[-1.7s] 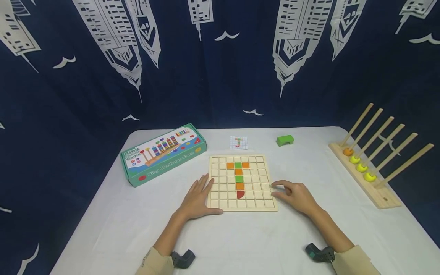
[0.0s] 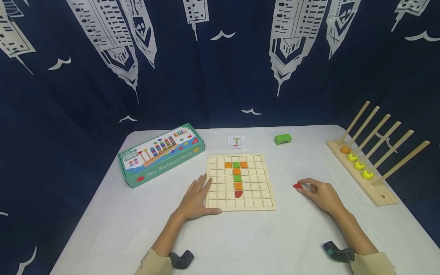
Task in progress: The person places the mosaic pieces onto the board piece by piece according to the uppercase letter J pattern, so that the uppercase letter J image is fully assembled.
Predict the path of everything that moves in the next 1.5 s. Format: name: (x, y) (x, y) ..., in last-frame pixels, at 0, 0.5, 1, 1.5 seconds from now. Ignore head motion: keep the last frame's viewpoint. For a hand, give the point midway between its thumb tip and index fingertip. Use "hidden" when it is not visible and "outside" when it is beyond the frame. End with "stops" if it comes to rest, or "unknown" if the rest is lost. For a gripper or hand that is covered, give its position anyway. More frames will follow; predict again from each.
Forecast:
red quarter-circle mosaic piece: (298, 186) (298, 187) (277, 184) (239, 189)
right hand: (303, 187) (305, 188) (283, 185) (245, 191)

